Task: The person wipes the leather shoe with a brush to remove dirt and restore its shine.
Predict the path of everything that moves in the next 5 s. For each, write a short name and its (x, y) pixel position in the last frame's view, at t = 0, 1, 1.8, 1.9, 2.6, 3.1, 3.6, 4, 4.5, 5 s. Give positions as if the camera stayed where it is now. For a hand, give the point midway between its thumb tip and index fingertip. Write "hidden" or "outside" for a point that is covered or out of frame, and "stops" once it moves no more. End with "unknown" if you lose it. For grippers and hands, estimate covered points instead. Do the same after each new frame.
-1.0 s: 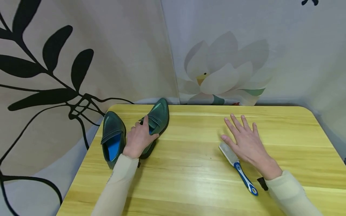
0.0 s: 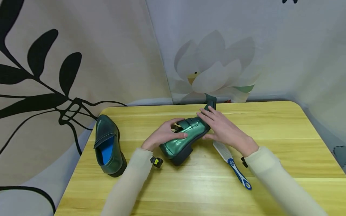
green leather loafer: (190, 131) (195, 129) (194, 128) (195, 128) (210, 129) (211, 129) (206, 135) (208, 126) (210, 130) (211, 131)
white and blue shoe brush: (230, 161) (230, 161) (231, 156) (236, 154) (215, 147) (215, 144) (225, 134) (223, 142) (218, 142) (209, 144)
left hand: (182, 126) (176, 130) (175, 130) (177, 130) (191, 131) (191, 131) (193, 130) (190, 126) (192, 128) (193, 128)
right hand: (197, 126) (214, 124) (230, 161) (235, 158) (211, 150) (211, 145) (221, 136) (216, 144) (213, 143) (206, 143)

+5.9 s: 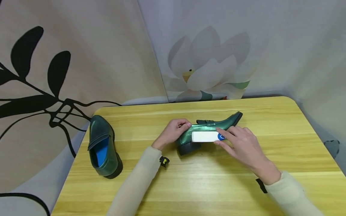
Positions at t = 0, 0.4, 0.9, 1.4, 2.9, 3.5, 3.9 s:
white and blue shoe brush: (218, 136) (209, 138) (206, 142) (218, 134) (250, 122) (253, 120) (251, 120)
right hand: (213, 137) (204, 138) (202, 142) (214, 135) (244, 124) (248, 121) (248, 122)

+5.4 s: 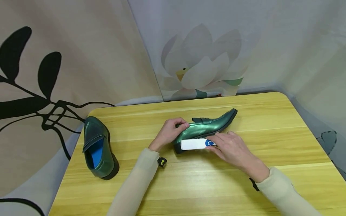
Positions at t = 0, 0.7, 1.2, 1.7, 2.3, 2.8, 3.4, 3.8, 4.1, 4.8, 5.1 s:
green leather loafer: (205, 129) (205, 124) (204, 130) (205, 130) (204, 131) (206, 130) (205, 128) (202, 122) (203, 122) (204, 124) (204, 125)
white and blue shoe brush: (206, 143) (223, 135) (233, 130) (250, 115) (225, 128) (252, 115) (255, 114) (251, 115) (249, 116) (246, 118) (243, 120)
right hand: (205, 143) (222, 137) (231, 131) (247, 117) (223, 130) (249, 115) (252, 115) (249, 116) (246, 117) (243, 118) (241, 120)

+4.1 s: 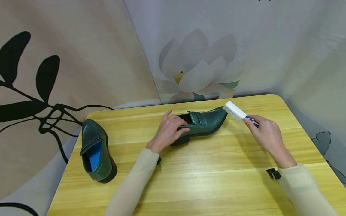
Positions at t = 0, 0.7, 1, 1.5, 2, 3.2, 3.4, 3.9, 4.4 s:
green leather loafer: (200, 124) (201, 126) (201, 126) (202, 126) (203, 131) (205, 128) (204, 128) (204, 122) (200, 122)
white and blue shoe brush: (245, 117) (242, 119) (240, 121) (231, 127) (216, 128) (212, 122) (210, 121) (215, 136) (216, 136)
right hand: (243, 118) (240, 120) (237, 122) (228, 129) (213, 130) (209, 124) (207, 123) (212, 140) (214, 137)

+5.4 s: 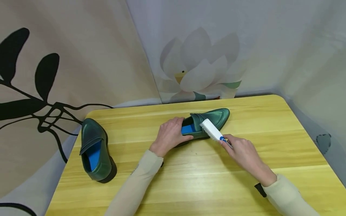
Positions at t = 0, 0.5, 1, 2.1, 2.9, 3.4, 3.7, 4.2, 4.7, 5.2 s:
white and blue shoe brush: (221, 137) (228, 128) (232, 123) (239, 121) (243, 116) (227, 118) (249, 118) (235, 111) (248, 131) (244, 117)
right hand: (217, 140) (224, 131) (228, 127) (237, 124) (239, 118) (225, 119) (246, 120) (235, 112) (244, 132) (242, 119)

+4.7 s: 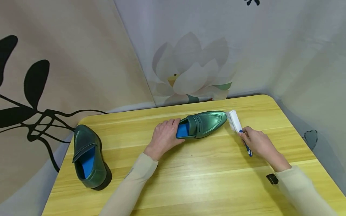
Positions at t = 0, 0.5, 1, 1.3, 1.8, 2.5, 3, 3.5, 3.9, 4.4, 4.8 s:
green leather loafer: (197, 126) (197, 126) (197, 126) (198, 126) (199, 126) (199, 125) (199, 121) (199, 118) (199, 119) (199, 124) (200, 125)
white and blue shoe brush: (240, 130) (236, 117) (239, 118) (233, 114) (233, 114) (223, 116) (236, 111) (239, 112) (238, 114) (240, 116) (243, 117)
left hand: (179, 130) (179, 131) (179, 130) (179, 130) (181, 129) (180, 130) (181, 126) (182, 123) (184, 127) (181, 125) (178, 126)
right hand: (237, 132) (235, 119) (238, 120) (231, 116) (230, 117) (223, 119) (233, 113) (236, 114) (235, 116) (237, 118) (240, 119)

